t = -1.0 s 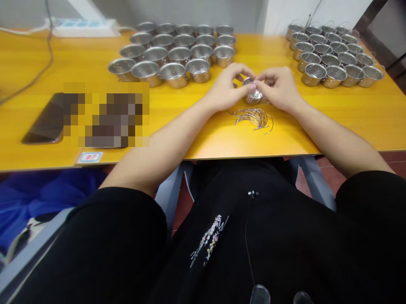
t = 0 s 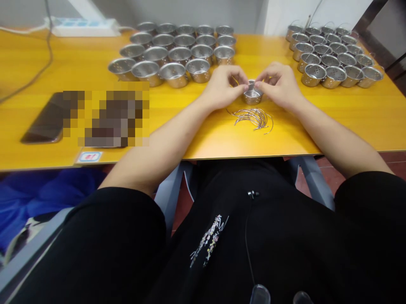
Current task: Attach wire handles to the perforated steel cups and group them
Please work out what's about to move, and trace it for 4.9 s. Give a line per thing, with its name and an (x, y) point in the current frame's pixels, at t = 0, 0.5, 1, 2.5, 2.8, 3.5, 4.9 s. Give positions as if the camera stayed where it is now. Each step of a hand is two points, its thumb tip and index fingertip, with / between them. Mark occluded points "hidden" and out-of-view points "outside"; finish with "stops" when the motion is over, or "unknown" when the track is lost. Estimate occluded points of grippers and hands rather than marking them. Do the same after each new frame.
perforated steel cup: (252, 92) (252, 92) (250, 91) (248, 92) (248, 93) (241, 90) (247, 92)
curved wire handle: (252, 81) (252, 81) (251, 80) (248, 81) (246, 81) (243, 85) (247, 88)
left hand: (252, 87)/(244, 87) (249, 84)/(247, 82) (248, 86)/(247, 85) (247, 84)/(242, 79) (248, 84)/(242, 81) (248, 91)/(239, 79) (255, 71)/(243, 79)
right hand: (248, 84)/(257, 86) (247, 79)/(255, 83) (245, 83)/(256, 88) (244, 86)/(247, 89) (244, 87)/(248, 89) (241, 93)/(240, 94) (247, 98)/(245, 102)

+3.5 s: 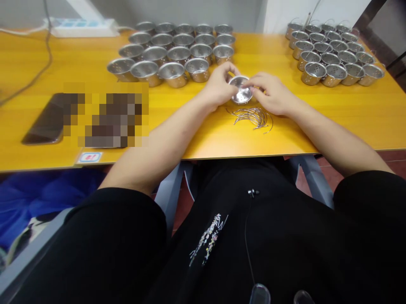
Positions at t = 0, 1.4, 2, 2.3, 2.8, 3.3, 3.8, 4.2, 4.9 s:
perforated steel cup: (241, 89) (246, 91) (249, 93) (248, 93) (248, 92) (246, 89) (246, 90) (251, 94) (253, 92)
curved wire handle: (242, 84) (247, 87) (250, 88) (250, 89) (250, 89) (248, 91) (249, 88) (253, 84) (252, 81)
left hand: (248, 90)/(238, 78) (255, 70)/(242, 78) (254, 71)/(246, 81) (251, 66)/(247, 84) (254, 63)/(245, 82) (253, 61)/(246, 81) (254, 63)/(245, 80) (251, 65)/(247, 78) (254, 81)/(246, 86)
right hand: (241, 92)/(240, 93) (247, 97)/(245, 101) (249, 97)/(253, 101) (248, 99)/(252, 102) (246, 101)/(252, 99) (241, 110)/(252, 99) (241, 95)/(255, 91) (245, 85)/(258, 86) (250, 81)/(260, 84)

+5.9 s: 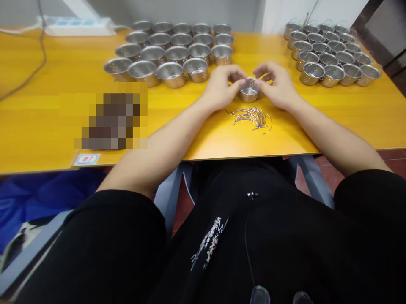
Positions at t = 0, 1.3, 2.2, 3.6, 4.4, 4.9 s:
perforated steel cup: (249, 89) (249, 91) (249, 91) (258, 71) (258, 72) (252, 82)
curved wire handle: (250, 79) (250, 80) (250, 79) (258, 74) (255, 84) (251, 74)
left hand: (246, 84)/(247, 85) (248, 85)/(248, 83) (246, 84)/(245, 83) (246, 87)/(244, 76) (245, 89)/(245, 81) (246, 92)/(247, 80)
right hand: (244, 81)/(255, 80) (244, 84)/(254, 82) (246, 83)/(253, 83) (251, 82)/(258, 80) (253, 98)/(245, 88) (249, 91)/(244, 78)

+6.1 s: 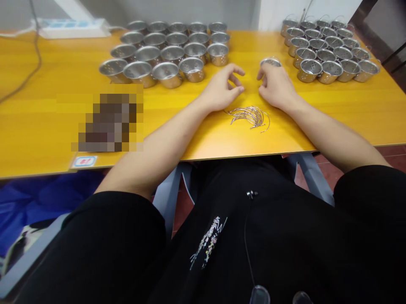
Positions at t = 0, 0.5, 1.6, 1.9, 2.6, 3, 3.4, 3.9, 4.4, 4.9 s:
perforated steel cup: (270, 66) (272, 60) (277, 35) (278, 32) (274, 27) (274, 25) (275, 24) (272, 23) (271, 27) (271, 27)
left hand: (247, 93)/(245, 77) (250, 90)/(246, 79) (242, 98)/(247, 87) (243, 99)/(247, 91) (242, 99)/(248, 95) (244, 101)/(250, 96) (245, 101)/(250, 98) (247, 101)/(252, 97) (249, 101)/(252, 96) (238, 57)/(232, 52)
right hand: (254, 89)/(253, 81) (252, 84)/(251, 80) (261, 54)/(267, 48) (275, 46)/(274, 41) (261, 46)/(270, 36) (262, 45)/(270, 38) (270, 45)/(269, 31) (269, 46)/(273, 19) (232, 32)/(227, 33) (238, 74)/(236, 72)

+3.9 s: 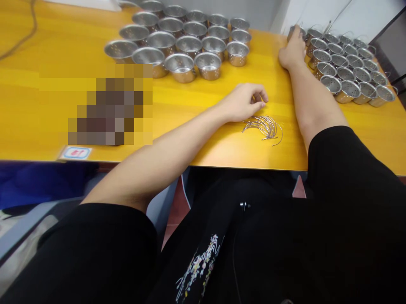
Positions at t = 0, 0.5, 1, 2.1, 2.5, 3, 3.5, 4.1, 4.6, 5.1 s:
perforated steel cup: (237, 53) (237, 53) (243, 57) (256, 82) (261, 87) (264, 93) (268, 101) stops
curved wire handle: (282, 135) (282, 135) (282, 135) (281, 135) (286, 114) (293, 105) (290, 91) (288, 75) (282, 88) (284, 94)
left hand: (260, 109)/(265, 106) (261, 109)/(265, 105) (260, 65)/(255, 58) (247, 82)/(248, 71) (251, 85)/(251, 77) (251, 89)/(252, 82) (259, 87)/(257, 82) (277, 91)/(269, 94) (279, 85)/(267, 90) (277, 92)/(282, 65)
right hand: (288, 54)/(296, 28) (254, 35)/(248, 34) (253, 79)/(252, 77) (275, 131)/(277, 117) (290, 121)/(285, 111) (287, 107)/(299, 88) (294, 85)/(314, 73) (291, 77)/(308, 70) (278, 78)/(275, 93) (277, 90)/(285, 93)

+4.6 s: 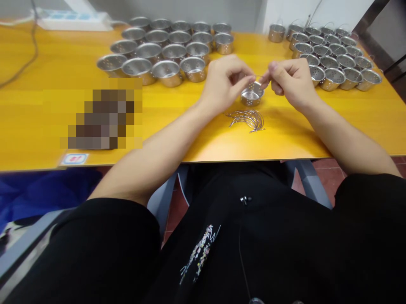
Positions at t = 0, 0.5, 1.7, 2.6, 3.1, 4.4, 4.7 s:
perforated steel cup: (252, 94) (252, 94) (249, 85) (250, 88) (251, 90) (245, 82) (245, 83)
curved wire handle: (260, 78) (263, 84) (266, 88) (265, 93) (264, 93) (259, 91) (261, 89)
left hand: (260, 77)/(251, 84) (259, 84)/(260, 57) (255, 107)/(264, 64) (255, 110)/(268, 68) (253, 110)/(267, 72) (257, 91)/(258, 60) (256, 93)/(260, 59)
right hand: (254, 69)/(258, 85) (257, 82)/(268, 85) (261, 60)/(269, 82) (256, 76)/(269, 89) (254, 71)/(272, 95) (251, 95)/(268, 95) (253, 87)/(270, 94)

